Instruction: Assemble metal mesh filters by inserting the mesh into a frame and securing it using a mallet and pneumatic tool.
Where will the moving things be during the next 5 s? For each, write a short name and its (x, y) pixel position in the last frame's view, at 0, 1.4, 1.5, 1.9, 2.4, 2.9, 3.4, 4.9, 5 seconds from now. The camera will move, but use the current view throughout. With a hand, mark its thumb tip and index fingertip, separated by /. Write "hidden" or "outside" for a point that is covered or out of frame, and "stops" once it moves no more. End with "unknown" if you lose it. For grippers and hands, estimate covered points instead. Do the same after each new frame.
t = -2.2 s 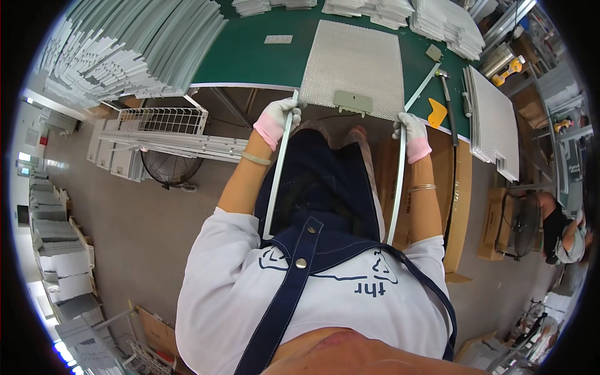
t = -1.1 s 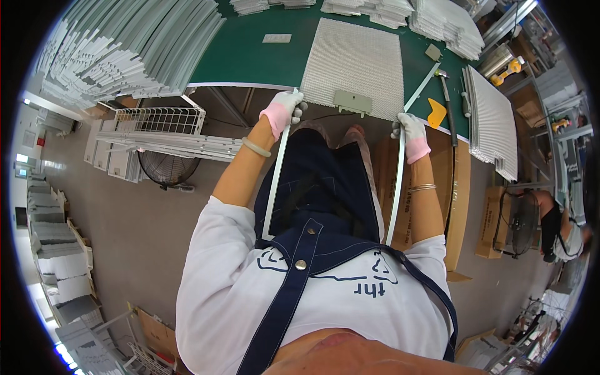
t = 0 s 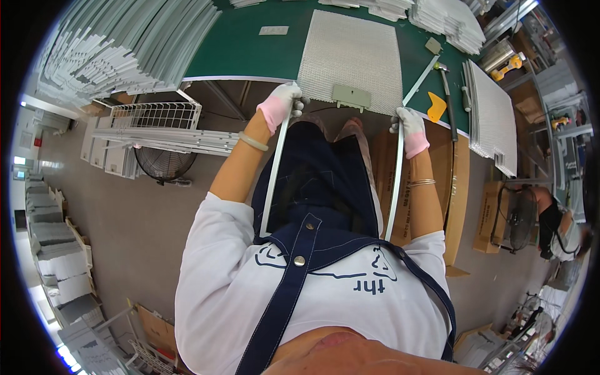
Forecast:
silver mesh panel with latch: (352, 60) (352, 60) (352, 60) (352, 60) (352, 60) (352, 60) (357, 67) (360, 77) (357, 75)
left hand: (302, 96)/(303, 95) (296, 94)/(303, 92) (298, 91)/(304, 93) (297, 88)/(301, 95) (302, 86)/(305, 94) (296, 91)/(295, 97) (295, 93)/(296, 96) (310, 86)/(315, 89) (308, 85)/(311, 88)

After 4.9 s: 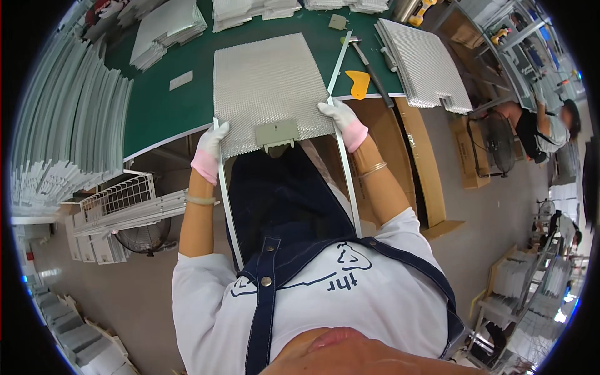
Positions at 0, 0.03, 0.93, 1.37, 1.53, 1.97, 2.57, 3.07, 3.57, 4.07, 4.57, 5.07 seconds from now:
silver mesh panel with latch: (270, 92) (266, 92) outside outside outside outside (266, 15) (270, 30) (283, 151) (278, 38) (280, 38) (275, 39)
aluminium filter frame: (286, 181) (284, 181) (269, 26) (260, 25) (265, 23) (264, 30) (267, 25) (270, 32) (286, 155) (279, 40) (282, 40) (277, 41)
left hand: (230, 121)/(237, 121) (228, 121)/(233, 121) outside outside outside (202, 24)/(200, 17) outside (204, 32)/(204, 30) (226, 143)/(242, 131) (228, 70)/(226, 66) (239, 99)/(238, 88) (236, 100)/(232, 85)
right hand: (321, 104)/(313, 99) (321, 103)/(312, 98) outside outside outside (317, 4)/outside outside (334, 15)/(335, 6) (341, 123)/(321, 109) (332, 62)/(333, 58) (330, 55)/(329, 53) (327, 65)/(328, 57)

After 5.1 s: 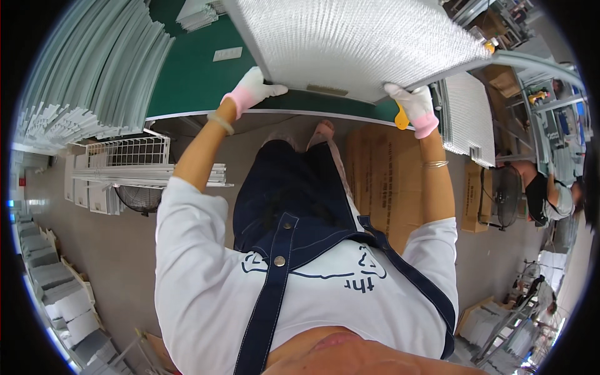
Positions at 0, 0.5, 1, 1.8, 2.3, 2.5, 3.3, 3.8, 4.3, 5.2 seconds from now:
silver mesh panel with latch: (342, 42) (322, 154) (320, 155) (345, 32) (345, 36) (342, 30) (356, 140) (343, 162) (356, 166) (357, 170)
aluminium filter frame: (342, 44) (322, 154) (320, 155) (345, 34) (345, 38) (341, 32) (355, 141) (343, 162) (356, 166) (357, 170)
left hand: (282, 89)/(282, 72) (215, 196)/(254, 161) (239, 193)/(255, 163) outside outside outside (284, 82)/(284, 69) (290, 81)/(299, 80) (308, 87)/(319, 85) (334, 87)/(349, 76)
right hand: (385, 86)/(386, 77) (369, 142)/(363, 122) (365, 121)/(359, 105) (414, 45)/(413, 30) (410, 47)/(411, 39) (411, 40)/(411, 32) (440, 95)/(436, 99) (414, 124)/(406, 120) (432, 120)/(429, 117) (423, 136)/(418, 126)

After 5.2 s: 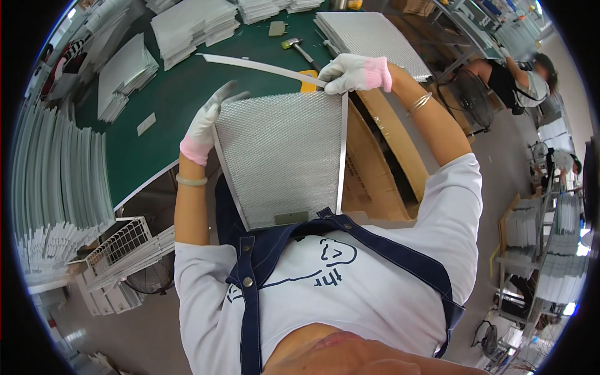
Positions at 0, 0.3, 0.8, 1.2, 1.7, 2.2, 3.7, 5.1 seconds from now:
left hand: (216, 104)/(235, 85) (219, 100)/(239, 72) (235, 94)/(242, 89) (239, 96)/(245, 91) (205, 103)/(205, 87) (234, 120)/(213, 98) (216, 113)/(214, 105) (224, 111)/(225, 98)
right hand: (325, 91)/(320, 86) (330, 97)/(326, 93) (314, 102)/(316, 97) (292, 102)/(297, 98) (279, 104)/(287, 102) (279, 105)/(288, 104) (280, 105)/(287, 105) (258, 103)/(264, 103)

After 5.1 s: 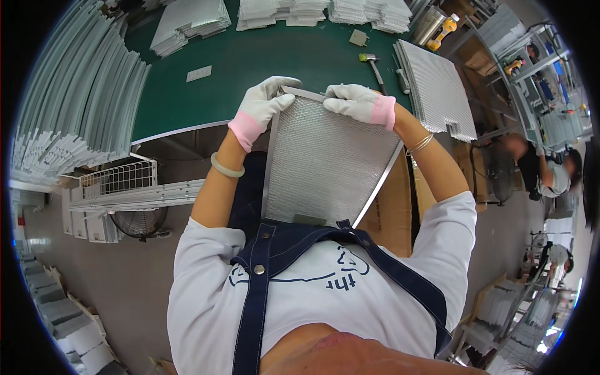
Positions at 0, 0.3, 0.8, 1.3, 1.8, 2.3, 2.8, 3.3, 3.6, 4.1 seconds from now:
silver mesh panel with latch: (326, 161) (325, 163) (321, 165) (295, 43) (263, 50) (269, 41) stops
aluminium filter frame: (326, 161) (325, 163) (321, 165) (295, 43) (263, 50) (269, 41) stops
green-tipped mallet with black handle: (381, 82) (381, 82) (381, 82) (381, 82) (381, 82) (380, 82) (391, 79) (394, 77) (423, 47) (423, 49)
left hand: (292, 96)/(297, 84) (293, 104)/(299, 86) (296, 102)/(300, 82) outside (348, 62)/(344, 18) (356, 55)/(333, 39) (355, 48)/(335, 31) (356, 50)/(336, 33) (360, 48)/(338, 31) (361, 46)/(339, 31)
right hand: (327, 103)/(330, 105) (328, 105)/(334, 107) (327, 112)/(335, 108) (356, 35)/(372, 42) (332, 77)/(336, 71) (362, 66)/(371, 63) (402, 68)/(381, 70) (401, 56)/(384, 68) (400, 29)/(403, 35) (402, 28)/(405, 35)

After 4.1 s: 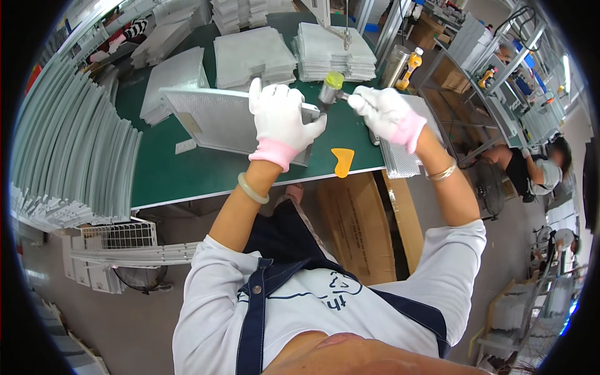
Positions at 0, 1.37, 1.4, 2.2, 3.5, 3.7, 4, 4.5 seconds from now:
green-tipped mallet with black handle: (377, 109) (351, 142) stops
pneumatic screwdriver with grey feeder: (324, 11) (324, 11) (324, 11) (329, 15) (307, 32) (309, 36) stops
left hand: (320, 117)/(298, 107) (314, 122)/(297, 115) (315, 122)/(297, 114) (322, 107)/(301, 95) (325, 103)/(312, 85) (322, 105)/(309, 86) (325, 106)/(316, 88) (325, 108)/(315, 90)
right hand: (353, 95)/(359, 98) (368, 60)/(378, 43) (375, 31)/(385, 14) outside outside outside outside outside

